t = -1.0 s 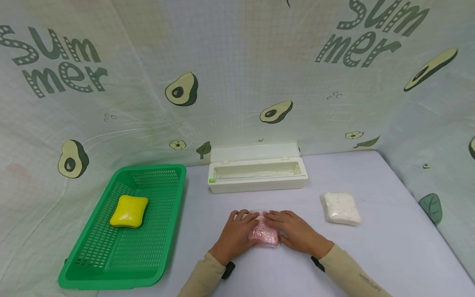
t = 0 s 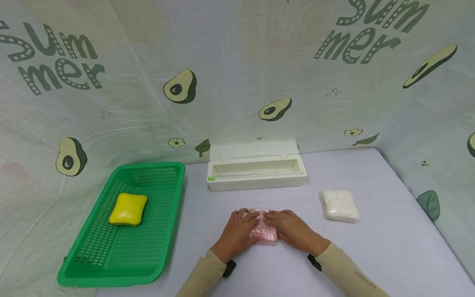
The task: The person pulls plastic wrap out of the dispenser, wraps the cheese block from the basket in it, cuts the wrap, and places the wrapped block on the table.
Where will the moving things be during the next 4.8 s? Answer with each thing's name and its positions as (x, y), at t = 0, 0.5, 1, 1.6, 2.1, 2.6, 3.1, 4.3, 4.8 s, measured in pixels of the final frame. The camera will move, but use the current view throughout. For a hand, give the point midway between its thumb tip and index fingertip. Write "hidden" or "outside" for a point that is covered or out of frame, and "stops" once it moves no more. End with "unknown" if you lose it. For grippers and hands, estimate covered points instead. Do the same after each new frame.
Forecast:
wrapped pink block: (263, 228) (263, 228) (270, 226) (266, 221) (267, 223) (267, 224) (275, 228) (328, 241) (348, 246)
left hand: (262, 232) (265, 238) (264, 229) (253, 216) (260, 225) (261, 229) (270, 232) (322, 245) (340, 249)
right hand: (272, 229) (274, 229) (277, 217) (278, 216) (277, 223) (279, 227) (286, 230) (340, 246) (359, 251)

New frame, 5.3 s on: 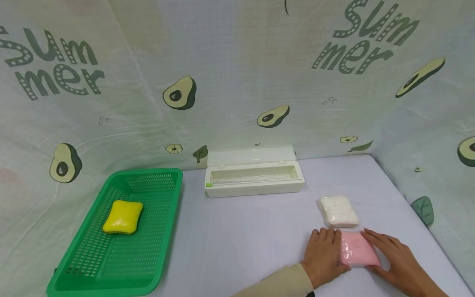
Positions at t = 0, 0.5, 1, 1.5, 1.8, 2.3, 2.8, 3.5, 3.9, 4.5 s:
left hand: (350, 253) (333, 243) (281, 212) (238, 191) (229, 184) (228, 186) (227, 185) (222, 182) stops
right hand: (369, 256) (359, 243) (318, 218) (289, 197) (284, 185) (283, 182) (284, 182) (289, 180) (291, 178) (293, 176)

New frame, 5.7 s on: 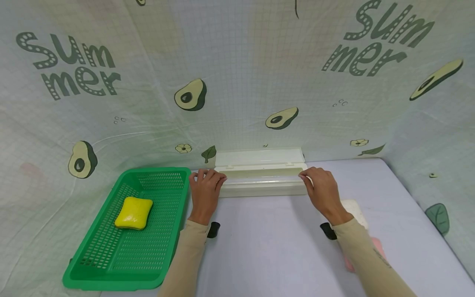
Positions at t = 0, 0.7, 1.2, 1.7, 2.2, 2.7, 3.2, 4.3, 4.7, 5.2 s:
clear plastic wrap sheet: (262, 178) (262, 177) (262, 176) (263, 175) (263, 175) (264, 174) (263, 172) (265, 170) stops
left hand: (226, 179) (224, 176) (223, 175) (221, 173) (220, 171) (219, 169) (217, 166) (214, 161) (212, 159) (209, 156)
right hand: (305, 178) (307, 175) (309, 173) (311, 172) (313, 170) (317, 167) (319, 164) (329, 158) (333, 155) (335, 149)

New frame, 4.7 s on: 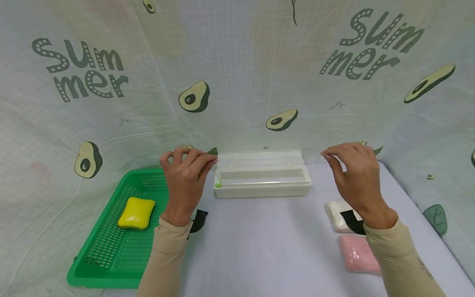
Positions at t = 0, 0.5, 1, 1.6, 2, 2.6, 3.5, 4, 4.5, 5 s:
clear plastic wrap sheet: (266, 167) (267, 166) (267, 164) (268, 163) (268, 163) (268, 185) (268, 231) (267, 233) (266, 236) (265, 237)
left hand: (215, 158) (212, 154) (210, 151) (207, 147) (207, 146) (209, 199) (229, 286) (228, 290) (217, 275) (172, 230)
right hand: (330, 154) (332, 148) (338, 146) (342, 144) (344, 142) (349, 188) (317, 281) (316, 282) (315, 284) (314, 287)

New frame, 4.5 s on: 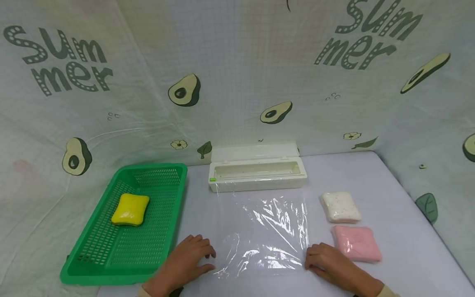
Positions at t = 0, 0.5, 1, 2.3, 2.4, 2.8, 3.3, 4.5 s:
yellow cheese block: (131, 210) (131, 210) (131, 210) (136, 204) (138, 202) (145, 195) (173, 198) (255, 237)
left hand: (213, 269) (166, 226) (141, 213) (138, 205) (140, 204) (144, 197) (173, 201) (259, 241)

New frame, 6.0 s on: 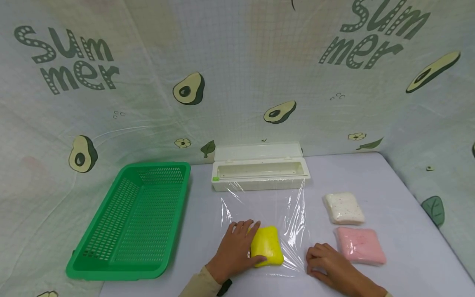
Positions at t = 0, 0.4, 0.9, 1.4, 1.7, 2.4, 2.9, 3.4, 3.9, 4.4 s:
yellow cheese block: (266, 246) (266, 245) (266, 245) (266, 245) (266, 240) (266, 244) (266, 240) (266, 232) (262, 216) (262, 211)
clear plastic wrap sheet: (263, 229) (263, 229) (264, 227) (264, 223) (265, 221) (264, 225) (265, 222) (263, 217) (262, 208) (263, 206)
left hand: (264, 245) (238, 269) (231, 274) (230, 262) (229, 259) (249, 262) (261, 256) (262, 242) (259, 219) (260, 212)
right hand: (312, 280) (312, 280) (314, 278) (312, 260) (309, 251) (293, 256) (276, 252) (275, 233) (270, 225) (268, 215)

